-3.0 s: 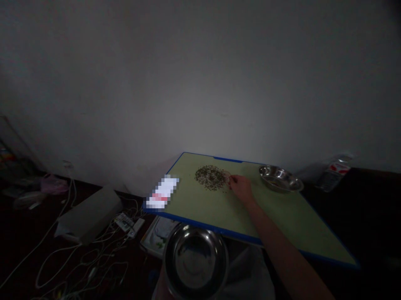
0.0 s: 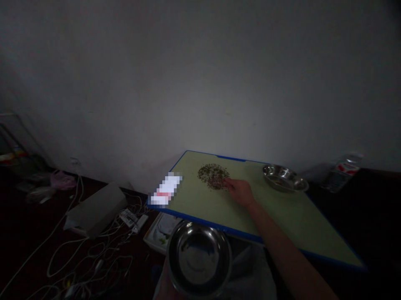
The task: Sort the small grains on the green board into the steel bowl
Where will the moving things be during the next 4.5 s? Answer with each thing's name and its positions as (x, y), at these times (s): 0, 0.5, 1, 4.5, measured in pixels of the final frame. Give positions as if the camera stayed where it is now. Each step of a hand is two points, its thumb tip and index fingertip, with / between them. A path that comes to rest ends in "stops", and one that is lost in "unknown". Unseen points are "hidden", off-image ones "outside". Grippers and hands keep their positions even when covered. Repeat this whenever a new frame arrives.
small clear plastic scraper: (219, 181) (220, 182) (218, 183) (225, 188)
right hand: (226, 183)/(222, 181) (225, 184)/(221, 181) (225, 184)/(220, 182) (230, 185)/(229, 191)

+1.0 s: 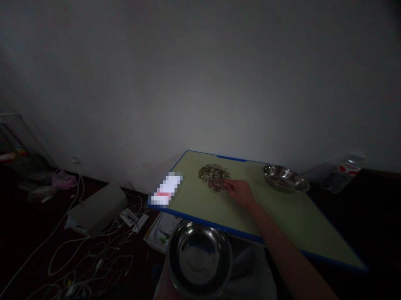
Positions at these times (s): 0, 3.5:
small clear plastic scraper: (219, 183) (225, 188)
right hand: (225, 184)/(220, 182) (231, 185)/(229, 191)

